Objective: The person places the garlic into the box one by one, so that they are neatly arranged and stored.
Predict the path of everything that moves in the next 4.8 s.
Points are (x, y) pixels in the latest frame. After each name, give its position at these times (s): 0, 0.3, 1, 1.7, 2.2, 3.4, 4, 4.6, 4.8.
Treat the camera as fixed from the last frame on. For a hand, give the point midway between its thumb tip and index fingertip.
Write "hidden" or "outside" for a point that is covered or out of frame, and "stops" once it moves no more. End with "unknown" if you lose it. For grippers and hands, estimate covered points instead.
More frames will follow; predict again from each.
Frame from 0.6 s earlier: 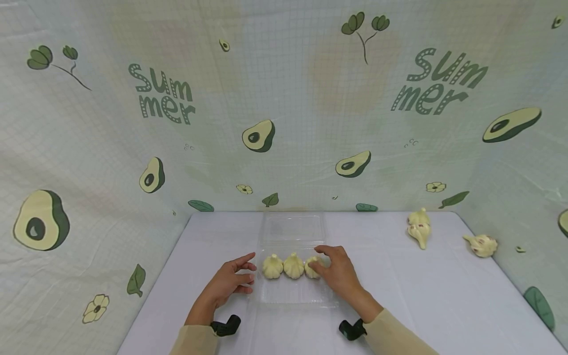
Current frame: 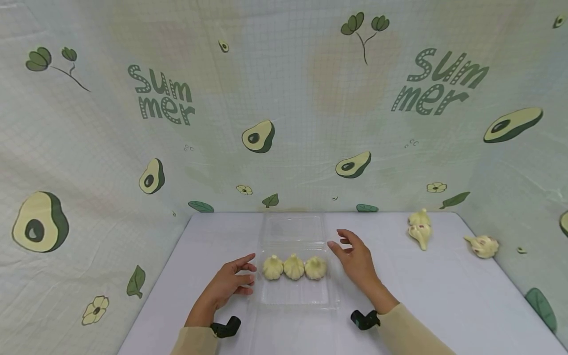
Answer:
white garlic bulb: (420, 233) (420, 233) (420, 233) (420, 231) (420, 231) (410, 234) (405, 235) (403, 235) (400, 235)
right hand: (335, 239) (351, 232) (406, 224) (427, 229) (429, 233) (418, 233) (412, 234) (408, 233) (406, 235)

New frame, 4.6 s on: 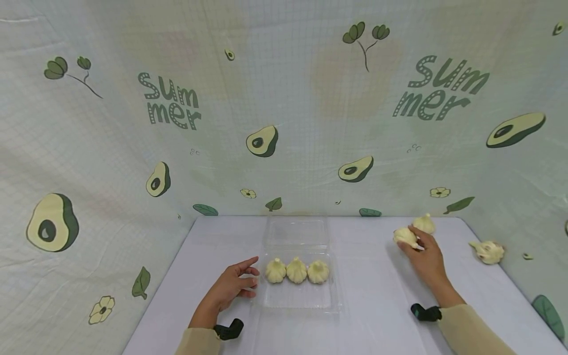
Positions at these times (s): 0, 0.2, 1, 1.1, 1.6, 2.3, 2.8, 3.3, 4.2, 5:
white garlic bulb: (405, 239) (402, 239) (387, 243) (384, 244) (367, 251) (343, 257) (321, 262) (300, 271) (278, 290) (274, 295)
right hand: (411, 238) (409, 239) (395, 241) (393, 241) (374, 246) (348, 253) (326, 260) (303, 268) (277, 289) (272, 295)

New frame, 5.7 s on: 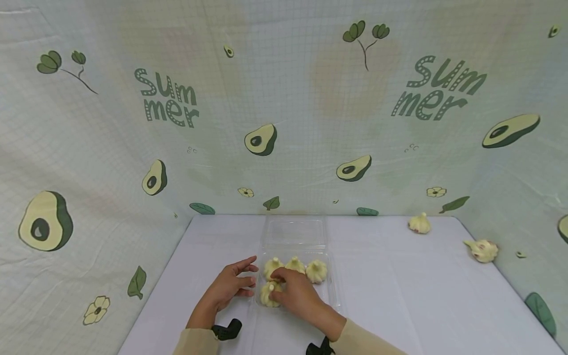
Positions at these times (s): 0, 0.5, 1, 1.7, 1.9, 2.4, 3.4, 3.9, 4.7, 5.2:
right hand: (270, 293) (275, 282) (299, 258) (349, 228) (363, 226) (403, 218) (430, 217) (428, 223) (424, 227) (424, 229)

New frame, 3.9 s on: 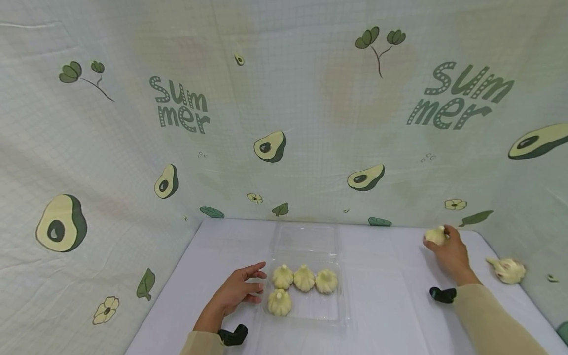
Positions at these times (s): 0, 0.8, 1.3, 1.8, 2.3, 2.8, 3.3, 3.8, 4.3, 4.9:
white garlic bulb: (436, 237) (431, 242) (429, 243) (428, 245) (419, 244) (406, 245) (389, 248) (376, 253) (365, 259) (351, 268)
right hand: (447, 236) (441, 240) (442, 242) (436, 244) (427, 245) (413, 247) (396, 248) (383, 253) (373, 258) (357, 267)

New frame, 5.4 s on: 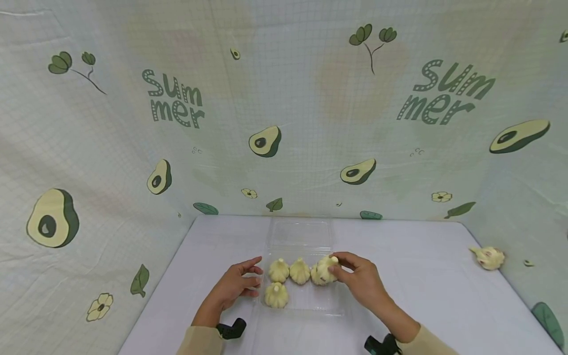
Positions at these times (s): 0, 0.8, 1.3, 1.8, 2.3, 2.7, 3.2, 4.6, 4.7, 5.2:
white garlic bulb: (328, 268) (305, 289) (300, 297) stops
right hand: (332, 266) (305, 287) (299, 296) (299, 298) (299, 298) (300, 294) (319, 265) (451, 232) (461, 232) (497, 238)

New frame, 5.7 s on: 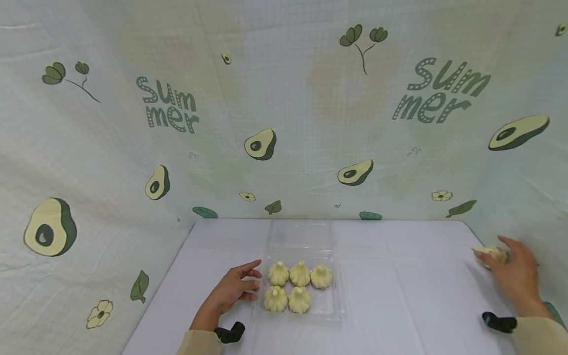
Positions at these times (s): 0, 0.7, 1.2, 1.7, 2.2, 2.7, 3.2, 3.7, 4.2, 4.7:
white garlic bulb: (493, 256) (486, 258) (480, 257) (481, 260) (472, 261) (449, 258) (415, 255) (385, 256) (358, 261) (342, 268)
right hand: (503, 248) (496, 256) (492, 257) (489, 261) (482, 259) (463, 254) (430, 252) (396, 251) (369, 257) (350, 263)

